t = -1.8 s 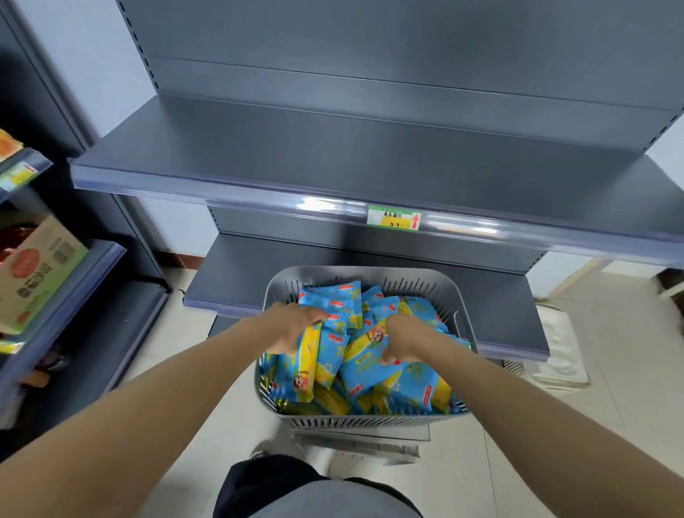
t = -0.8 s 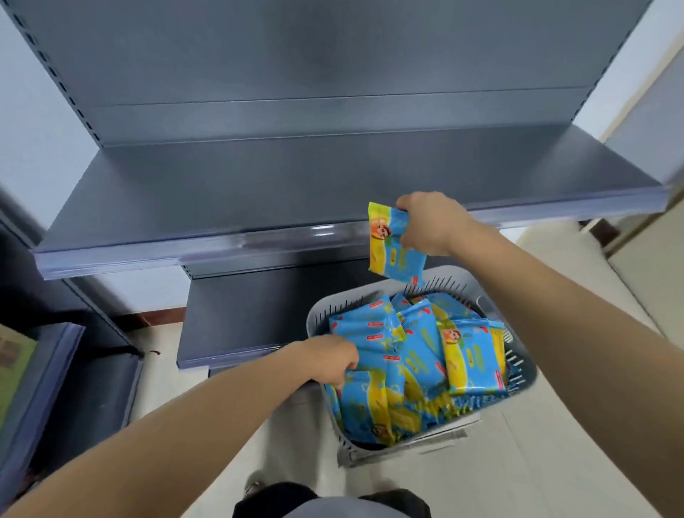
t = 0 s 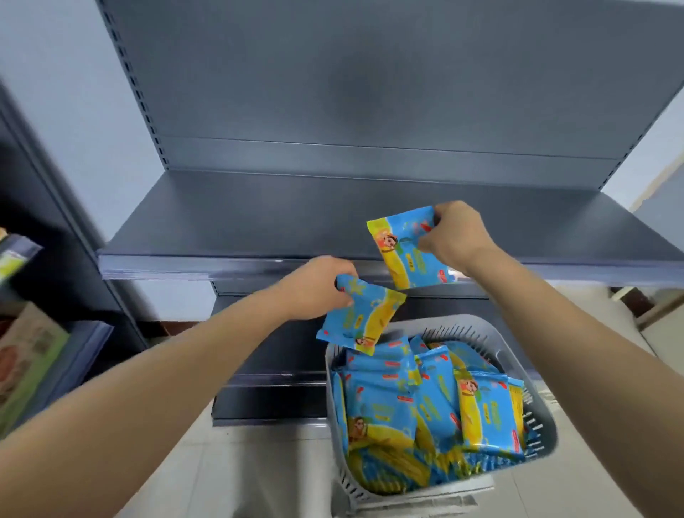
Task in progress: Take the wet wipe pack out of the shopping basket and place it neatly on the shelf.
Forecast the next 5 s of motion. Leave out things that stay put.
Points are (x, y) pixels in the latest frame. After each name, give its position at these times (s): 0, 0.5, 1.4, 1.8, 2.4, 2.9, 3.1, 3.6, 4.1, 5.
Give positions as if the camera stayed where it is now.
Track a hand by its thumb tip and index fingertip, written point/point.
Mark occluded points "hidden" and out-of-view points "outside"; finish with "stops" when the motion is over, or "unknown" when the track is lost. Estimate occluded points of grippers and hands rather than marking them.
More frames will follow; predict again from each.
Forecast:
blue and yellow wet wipe pack: (411, 249) (264, 164) (237, 165) (217, 163) (224, 151) (214, 153) stops
blue and yellow wet wipe pack: (361, 315) (162, 184) (199, 193) (190, 183) (213, 162) (216, 162) (211, 172) (204, 179) stops
left hand: (347, 298)/(350, 291) (167, 161)/(158, 160) (193, 187)/(213, 171) (173, 171)/(186, 162) (196, 155)/(199, 144) (195, 159)/(196, 134) (189, 160)/(191, 135) (201, 126)/(204, 100) (251, 115)/(250, 78) (374, 397)/(381, 369)
right hand: (422, 235)/(437, 237) (271, 155)/(273, 148) (256, 150)/(248, 153) (229, 149)/(225, 144) (243, 136)/(235, 135) (243, 133)/(241, 128) (236, 132)/(237, 125) (233, 106)/(239, 93) (294, 113)/(304, 97) (461, 387)/(458, 353)

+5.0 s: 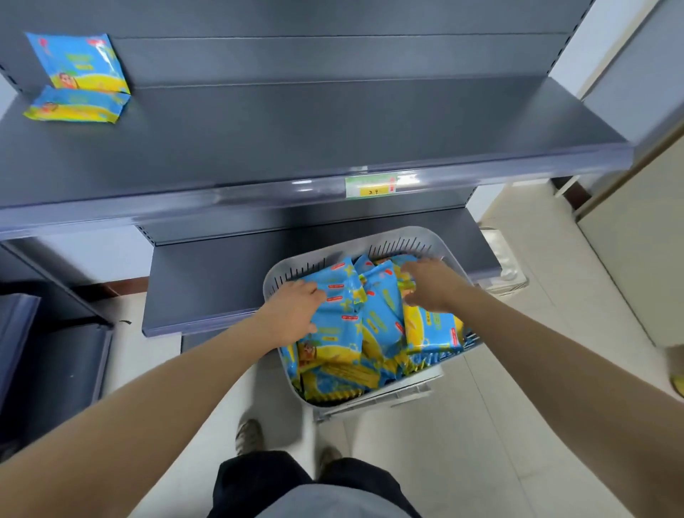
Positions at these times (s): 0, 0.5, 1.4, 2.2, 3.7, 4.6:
blue and yellow wet wipe pack: (78, 106) (78, 106) (78, 106) (78, 106) (78, 106) (66, 50)
blue and yellow wet wipe pack: (431, 324) (428, 319) (209, 126) (79, 99) (106, 105) (93, 68)
blue and yellow wet wipe pack: (331, 336) (331, 338) (171, 172) (47, 136) (86, 138) (89, 98)
left hand: (319, 323)/(326, 294) (320, 340)/(330, 301) (136, 170)/(138, 154) outside/(6, 107) (60, 117)/(53, 93) (72, 106)/(40, 47)
right hand: (404, 299)/(401, 267) (417, 320)/(456, 272) (198, 109)/(219, 92) (68, 92)/(82, 79) (89, 95)/(98, 84) (87, 40)/(86, 32)

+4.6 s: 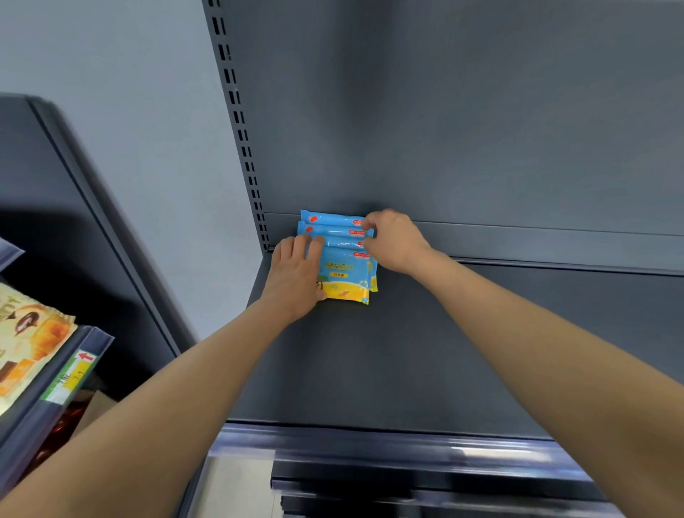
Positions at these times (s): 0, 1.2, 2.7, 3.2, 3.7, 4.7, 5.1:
blue and yellow wet wipe pack: outside outside outside outside (682, 495) (343, 296) (349, 274)
blue and yellow wet wipe pack: outside outside outside outside outside (323, 337) (330, 306)
left hand: (328, 288)/(319, 235) (500, 355)/(525, 280) outside outside outside (304, 342)/(304, 324) (322, 305)/(316, 269)
right hand: (371, 238)/(365, 225) (602, 367)/(650, 310) outside outside outside (370, 285)/(362, 277) (375, 270)/(364, 263)

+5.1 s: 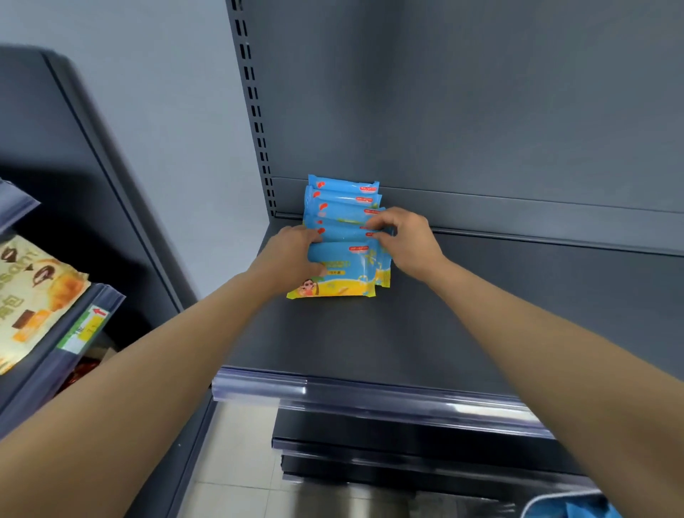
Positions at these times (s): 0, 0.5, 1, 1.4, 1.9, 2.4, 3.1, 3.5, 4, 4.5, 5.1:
blue and yellow wet wipe pack: (354, 237) (368, 253) stops
blue and yellow wet wipe pack: (335, 269) (350, 263) (351, 279) stops
blue and yellow wet wipe pack: outside outside outside outside outside outside outside outside outside (413, 322) (337, 270)
blue and yellow wet wipe pack: outside outside outside outside outside outside outside outside (593, 509) (347, 363) (325, 306)
left hand: (326, 266)/(321, 232) (339, 276)/(328, 222) (378, 293)/(377, 243) outside outside outside outside outside outside (322, 366)/(337, 338) (306, 305)/(321, 282)
right hand: (380, 235)/(370, 227) (425, 243)/(406, 229) (476, 286)/(465, 259) outside outside outside outside outside outside/(680, 336) (388, 301)/(367, 274) (325, 255)/(314, 242)

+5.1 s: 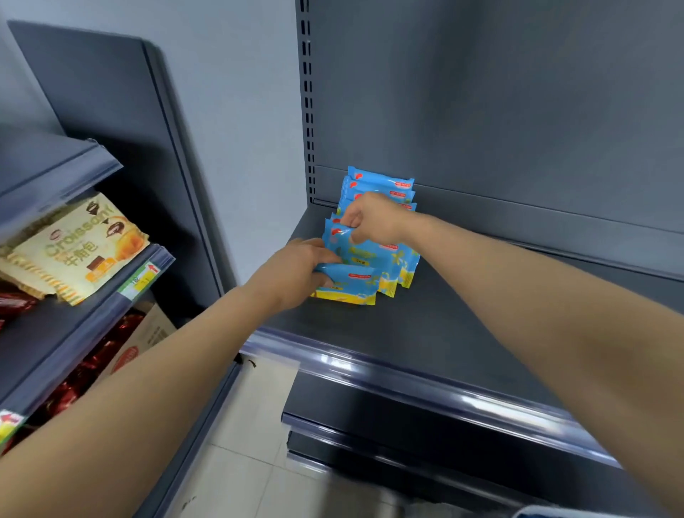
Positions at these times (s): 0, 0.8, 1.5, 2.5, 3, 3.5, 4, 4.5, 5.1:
blue and yellow wet wipe pack: (345, 283) (365, 278) (341, 260) stops
blue and yellow wet wipe pack: outside outside outside outside outside outside outside outside (535, 458)
blue and yellow wet wipe pack: outside outside outside outside outside outside outside outside (493, 308)
left hand: (328, 279)/(345, 261) (361, 275)/(357, 236) outside outside outside outside outside outside (523, 467)/(527, 449)
right hand: (353, 238)/(344, 226) (459, 246)/(456, 236) outside outside outside outside outside outside (593, 373)/(602, 358)

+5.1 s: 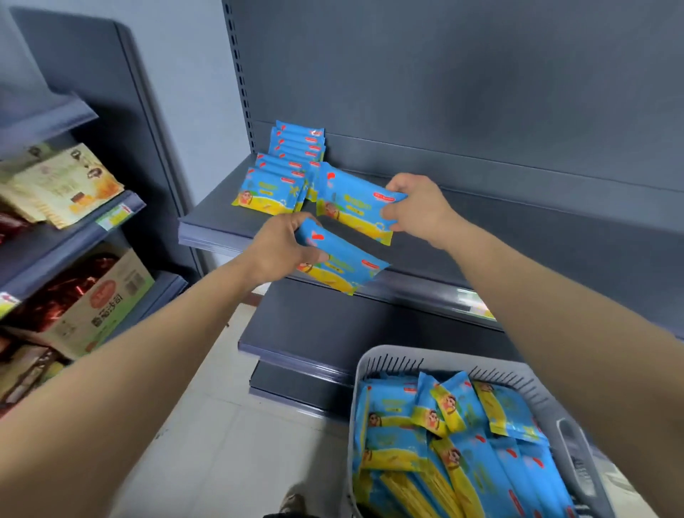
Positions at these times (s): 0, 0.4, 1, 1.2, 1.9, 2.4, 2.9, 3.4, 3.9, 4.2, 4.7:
blue and yellow wet wipe pack: (337, 257) (243, 197) (262, 193) (270, 196) (251, 209) stops
blue and yellow wet wipe pack: (356, 203) (288, 194) (288, 186) (291, 184) (270, 187) stops
blue and yellow wet wipe pack: (509, 412) (509, 412) (509, 412) (509, 412) (509, 412) (509, 412) (509, 412) (499, 410) (502, 411) (492, 408) (493, 340)
blue and yellow wet wipe pack: (394, 449) (394, 449) (394, 449) (394, 449) (394, 449) (394, 449) (394, 449) (402, 446) (392, 447) (392, 453) (424, 440)
left hand: (326, 259)/(322, 242) (230, 198)/(222, 182) (248, 193)/(238, 175) (256, 196)/(246, 169) (321, 187)/(321, 151) (512, 256)/(525, 204) (468, 429)/(472, 395) (395, 463)/(394, 430) (388, 447)/(402, 425) (391, 465)/(394, 433) (412, 431)/(409, 410)
right hand: (383, 214)/(384, 202) (293, 193)/(287, 185) (303, 183)/(295, 171) (314, 173)/(308, 160) (367, 172)/(378, 143) (556, 259)/(579, 219) (524, 418)/(529, 407) (491, 419)/(515, 407) (515, 411)/(508, 374) (517, 418)/(518, 409) (517, 351)/(501, 329)

